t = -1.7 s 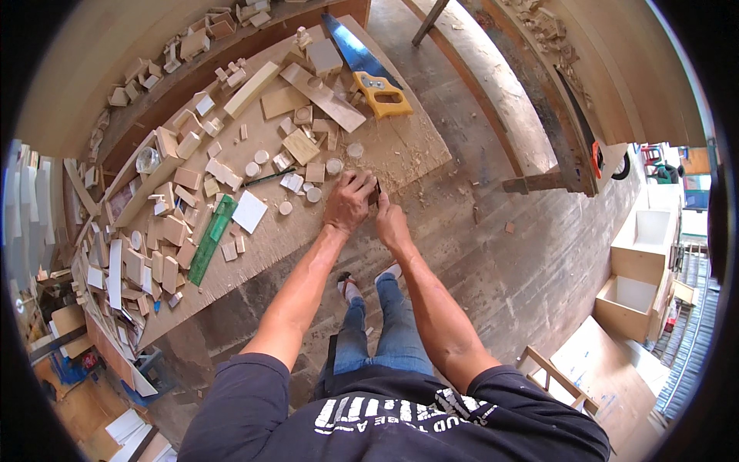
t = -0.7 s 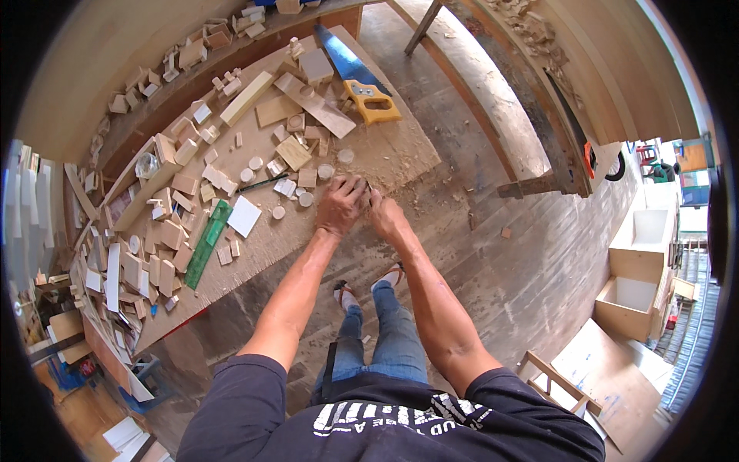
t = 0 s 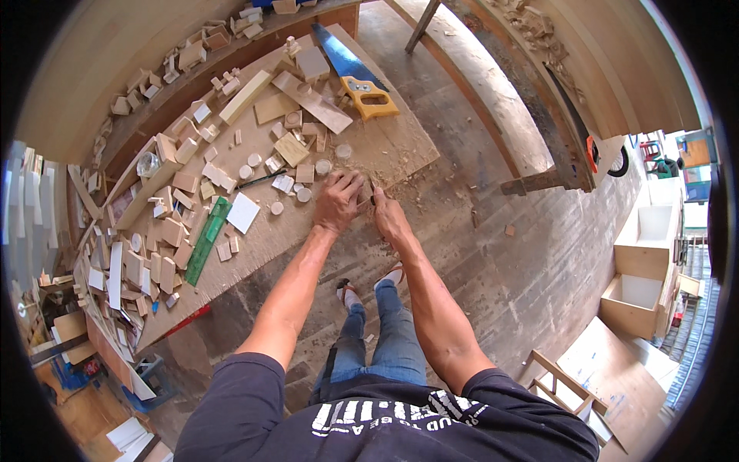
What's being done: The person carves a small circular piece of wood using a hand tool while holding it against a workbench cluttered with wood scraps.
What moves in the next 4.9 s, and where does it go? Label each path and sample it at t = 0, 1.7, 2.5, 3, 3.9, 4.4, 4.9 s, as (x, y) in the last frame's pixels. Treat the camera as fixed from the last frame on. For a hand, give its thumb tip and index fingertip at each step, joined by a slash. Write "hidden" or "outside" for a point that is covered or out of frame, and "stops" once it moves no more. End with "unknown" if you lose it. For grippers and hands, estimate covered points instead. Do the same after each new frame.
left hand: (359, 189)/(362, 177) (358, 190)/(361, 178) (358, 188)/(362, 174) (355, 192)/(359, 173) (353, 188)/(356, 174) (351, 181)/(350, 154) (352, 184)/(356, 175)
right hand: (379, 187)/(373, 212) (373, 183)/(378, 203) (379, 197)/(375, 224) (375, 194)/(369, 225) (370, 195)/(359, 215) (371, 194)/(360, 218) (388, 207)/(377, 234)

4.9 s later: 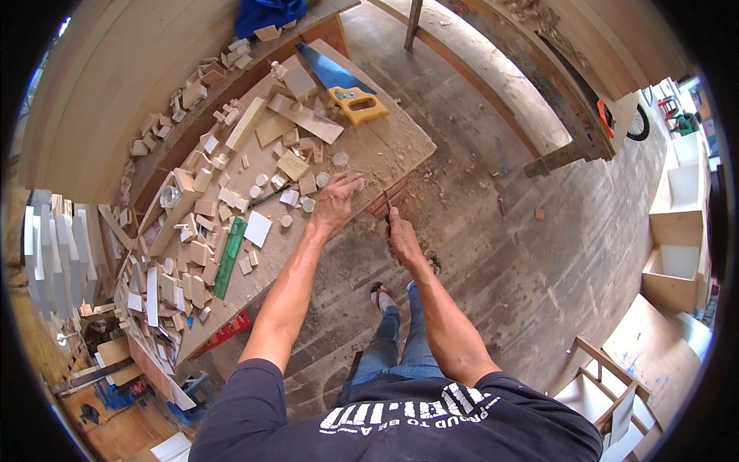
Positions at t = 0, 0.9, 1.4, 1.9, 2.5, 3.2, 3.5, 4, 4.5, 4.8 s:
thin metal carving tool: (387, 201) (368, 193) (371, 200) (375, 190) stops
right hand: (394, 206)/(389, 234) (374, 194)/(372, 215) (376, 204)/(378, 221) (379, 189)/(382, 213) (375, 191)/(381, 211) (379, 191)/(382, 215) (375, 191)/(382, 211) (380, 201)/(383, 220) (376, 192)/(381, 213) (378, 194)/(383, 212)

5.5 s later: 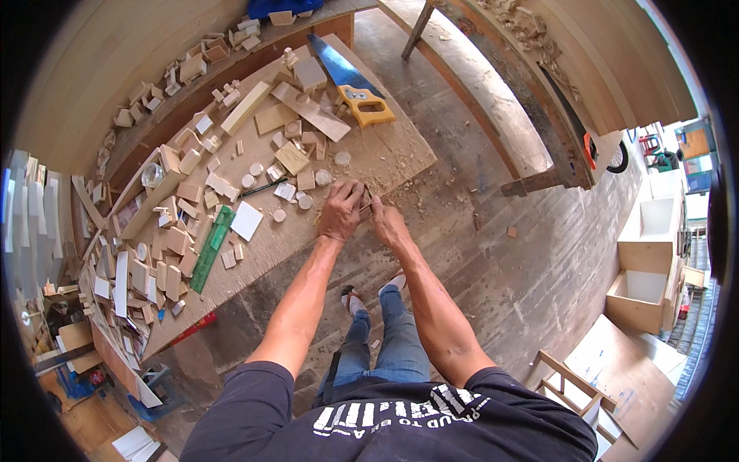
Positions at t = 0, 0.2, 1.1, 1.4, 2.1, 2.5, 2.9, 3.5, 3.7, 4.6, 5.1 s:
thin metal carving tool: (369, 194) (370, 194) (453, 274) (487, 288) (480, 243) (473, 215) (496, 276) (497, 288) (499, 298) (379, 205) (374, 205)
small wooden disc: (360, 193) (360, 193) (330, 172) (321, 182) (268, 214) (264, 202) stops
small wooden disc: (342, 158) (342, 158) (342, 158) (342, 158) (342, 158) (342, 158) (342, 155) (353, 200) (379, 166) (366, 196) (362, 194)
left hand: (359, 197)/(361, 186) (359, 198)/(362, 186) (333, 177)/(329, 168) (323, 178)/(319, 177) (280, 214)/(266, 206) (292, 201)/(282, 195) (346, 166)/(348, 154) (351, 209)/(353, 195) (376, 177)/(379, 167) (362, 208)/(365, 196) (358, 212)/(367, 198)
right hand: (375, 196)/(374, 215) (374, 196)/(375, 217) (455, 279)/(451, 298) (489, 292)/(483, 308) (495, 267)/(496, 286) (478, 220)/(479, 243) (497, 277)/(490, 296) (500, 290)/(491, 307) (501, 302)/(492, 319) (382, 206)/(376, 221) (380, 210)/(375, 220)

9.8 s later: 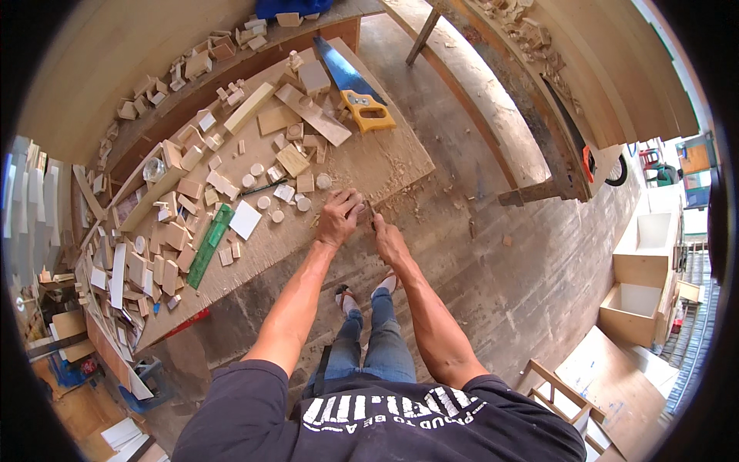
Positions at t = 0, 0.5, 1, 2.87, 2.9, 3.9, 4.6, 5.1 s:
thin metal carving tool: (372, 211) (364, 205) (363, 199) (364, 204) stops
right hand: (377, 214)/(374, 232) (370, 212)/(362, 223) (368, 204)/(363, 223) (371, 208)/(364, 221) (370, 207)/(364, 219) (369, 208)/(362, 221) (372, 213)/(365, 229) (373, 207)/(370, 232)

